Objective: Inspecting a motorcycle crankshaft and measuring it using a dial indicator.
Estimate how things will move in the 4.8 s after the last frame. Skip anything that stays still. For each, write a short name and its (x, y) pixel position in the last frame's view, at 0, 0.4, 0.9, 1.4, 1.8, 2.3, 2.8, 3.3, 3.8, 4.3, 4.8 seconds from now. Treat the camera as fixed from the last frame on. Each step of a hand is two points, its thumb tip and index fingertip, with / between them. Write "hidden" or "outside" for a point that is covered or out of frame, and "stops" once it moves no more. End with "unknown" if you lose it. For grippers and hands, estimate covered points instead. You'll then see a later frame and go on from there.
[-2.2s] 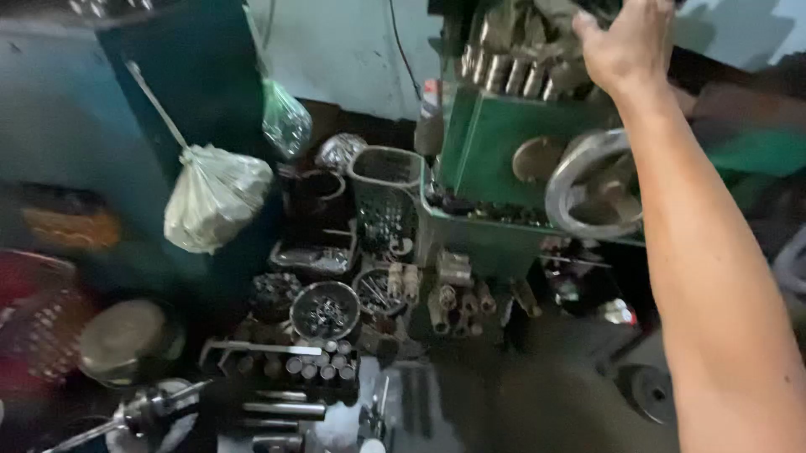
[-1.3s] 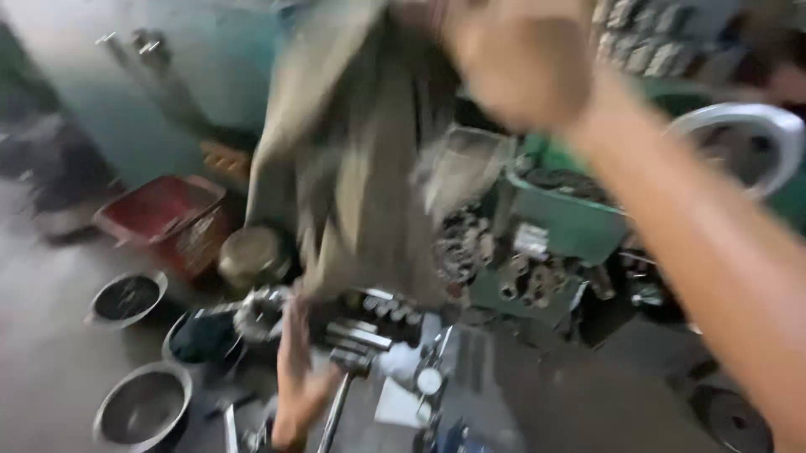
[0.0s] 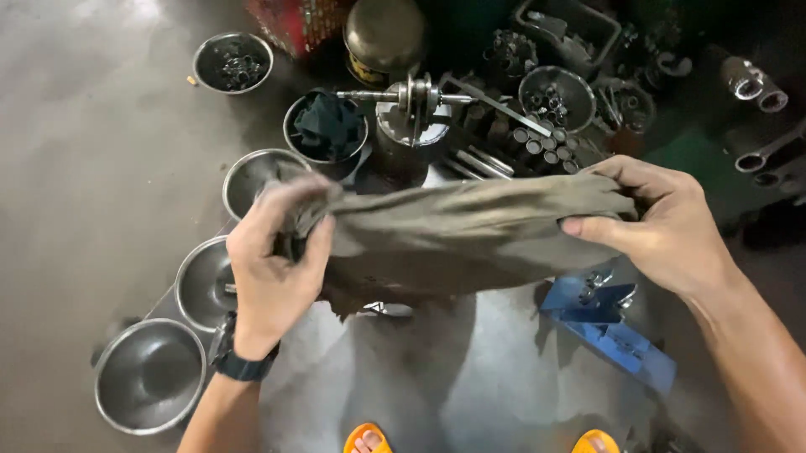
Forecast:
olive-grey cloth rag: (453, 239) (498, 286) (564, 386) (447, 398) (455, 420) (482, 436) (466, 401) (497, 420) stops
steel motorcycle crankshaft: (417, 97) (417, 97) (417, 97) (417, 97) (417, 97) (417, 97) (417, 97) (441, 96) (631, 160) (680, 237) (665, 246)
blue roller truing stand: (607, 327) (607, 327) (607, 327) (607, 327) (607, 327) (607, 327) (607, 327) (612, 321) (646, 307) stops
left hand: (323, 231)/(291, 188) (507, 325)/(509, 234) (475, 287)/(498, 268) (422, 363)/(419, 360) (447, 353)/(452, 339) (479, 340)/(486, 323) (429, 167)/(423, 158) (411, 85)/(408, 72) (538, 160)/(552, 152) (663, 266)/(675, 254) (637, 283)/(653, 268)
right hand: (571, 223)/(577, 189) (530, 275)/(528, 240) outside/(744, 450) unknown

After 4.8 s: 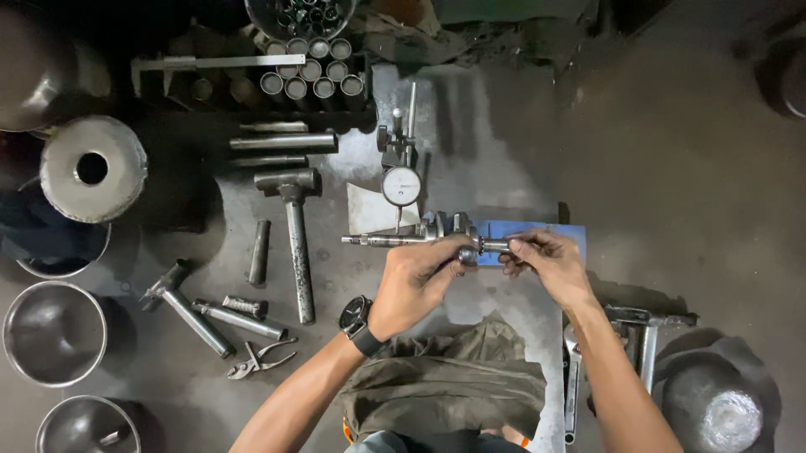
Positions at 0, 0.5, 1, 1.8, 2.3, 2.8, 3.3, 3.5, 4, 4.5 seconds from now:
left hand: (459, 268)/(468, 243) (439, 347)/(460, 324) (427, 258)/(422, 236) (409, 246)/(414, 229) (410, 247)/(414, 228) (413, 249)/(417, 234) (413, 250)/(416, 232) (417, 250)/(419, 233) (412, 248)/(415, 229) (411, 251)/(417, 241)
right hand: (515, 243)/(509, 245) (502, 247)/(500, 242) (509, 249)/(509, 231) (512, 240)/(534, 250) (536, 226)/(549, 220) (461, 265)/(465, 221) (459, 268)/(458, 224) (461, 262)/(459, 222) (467, 269)/(460, 224) (458, 261)/(457, 223)

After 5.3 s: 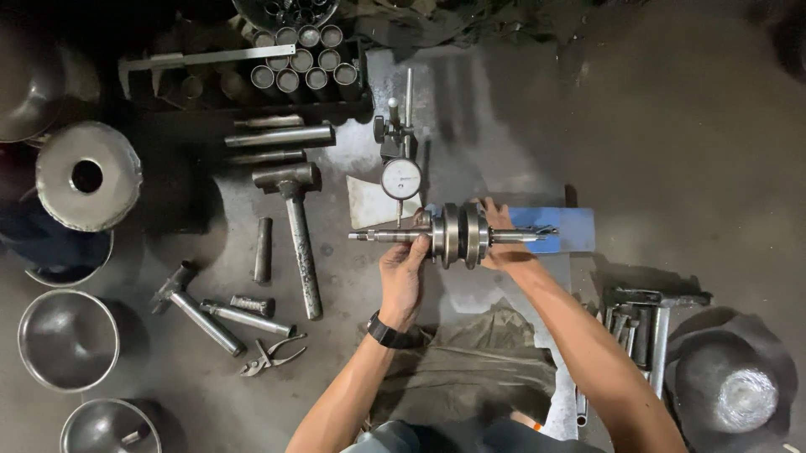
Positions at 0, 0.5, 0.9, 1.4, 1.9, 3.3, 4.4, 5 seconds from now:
steel motorcycle crankshaft: (458, 235) (454, 238) (451, 238) (455, 240) (454, 239) (470, 264) (476, 262) (483, 272)
dial indicator on magnetic base: (401, 179) (401, 179) (401, 179) (401, 179) (401, 179) (401, 179) (401, 179) (411, 200)
left hand: (424, 239)/(428, 231) (419, 239)/(425, 234) (414, 243)/(419, 228) (419, 242)/(422, 221) (414, 246)/(419, 230) (440, 281)/(422, 244) (392, 193)/(361, 145) (387, 178)/(408, 181)
right hand: (465, 252)/(465, 215) (466, 251)/(465, 211) (511, 231)/(510, 204) (506, 248)/(503, 227) (492, 225)/(505, 234) (531, 278)/(535, 270) (562, 252)/(546, 245) (580, 246)/(556, 248)

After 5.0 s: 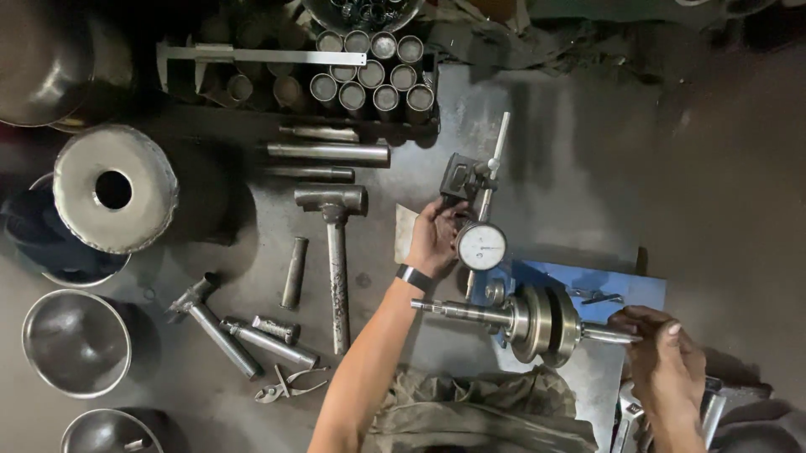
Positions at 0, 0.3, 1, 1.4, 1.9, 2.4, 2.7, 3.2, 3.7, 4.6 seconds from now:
steel motorcycle crankshaft: (542, 325) (538, 325) (550, 313) (559, 318) (556, 313) (561, 313) (562, 320) (563, 321) (563, 323) (555, 307)
dial indicator on magnetic base: (481, 247) (476, 249) (463, 237) (437, 237) (441, 233) (441, 234) (431, 237) (432, 235) (434, 237) (444, 223)
left hand: (442, 200)/(466, 206) (446, 213)/(447, 202) (436, 202)/(445, 143) (413, 194)/(429, 141) (407, 204)/(402, 170) (411, 184)/(426, 194) (451, 184)/(455, 204) (454, 183)/(455, 208) (453, 187)/(458, 204) (427, 205)/(430, 194)
right hand: (672, 324)/(632, 313) (673, 322)/(635, 313) (630, 318)/(628, 306) (639, 320)/(634, 311) (635, 315)/(625, 304) (648, 317)/(631, 308) (647, 326)/(625, 316) (649, 328)/(627, 318) (650, 331)/(628, 320) (666, 312)/(631, 308)

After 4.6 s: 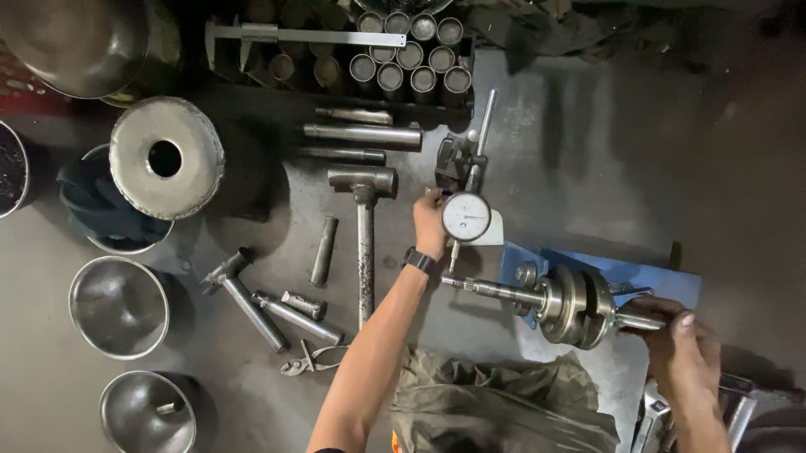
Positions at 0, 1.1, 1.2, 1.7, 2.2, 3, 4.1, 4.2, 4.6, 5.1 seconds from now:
steel motorcycle crankshaft: (576, 306) (577, 309) (576, 309) (579, 312) (597, 318) (571, 308) stops
dial indicator on magnetic base: (466, 216) (462, 222) (462, 222) (465, 224) (486, 227) (463, 223) stops
left hand: (447, 200)/(450, 189) (447, 179)/(440, 129) (447, 179)/(439, 129) (446, 179)/(438, 131) (442, 189)/(442, 141) (438, 186)/(435, 135) stops
right hand: (693, 314)/(655, 309) (660, 308)/(638, 320) (666, 309)/(642, 324) (661, 313)/(647, 328) (669, 333)/(657, 340) (665, 321)/(637, 331) (652, 318)/(649, 333) (642, 325)/(650, 324) (629, 343)/(640, 307) (651, 318)/(641, 321)

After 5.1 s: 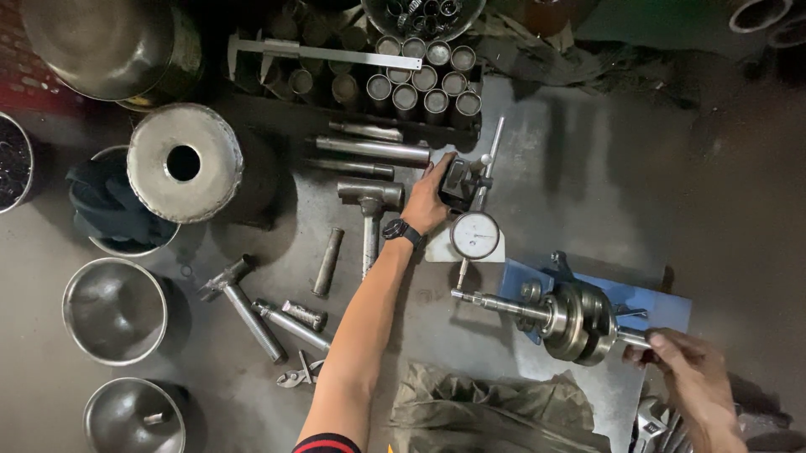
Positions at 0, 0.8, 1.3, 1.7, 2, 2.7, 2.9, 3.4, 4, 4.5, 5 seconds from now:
steel motorcycle crankshaft: (578, 322) (577, 320) (579, 321) (579, 320) (578, 319) (576, 319) (576, 319) (577, 320) (576, 320) (575, 320) (567, 309)
left hand: (454, 201)/(453, 151) (457, 197)/(451, 150) (456, 195)/(451, 149) (457, 195)/(450, 149) (454, 197)/(450, 149) (456, 197)/(449, 149) (456, 195)/(448, 149) (453, 197)/(449, 149) (451, 197)/(449, 150) (455, 197)/(449, 149) (448, 217)/(434, 169)
right hand: (659, 335)/(648, 340) (672, 330)/(640, 333) (644, 351)/(650, 334) (665, 333)/(648, 332) (644, 351)/(649, 330) (655, 331)/(641, 335) (643, 345)/(641, 329) (644, 341)/(643, 333) (655, 331)/(639, 337) (640, 351)/(645, 318) (644, 330)/(638, 330)

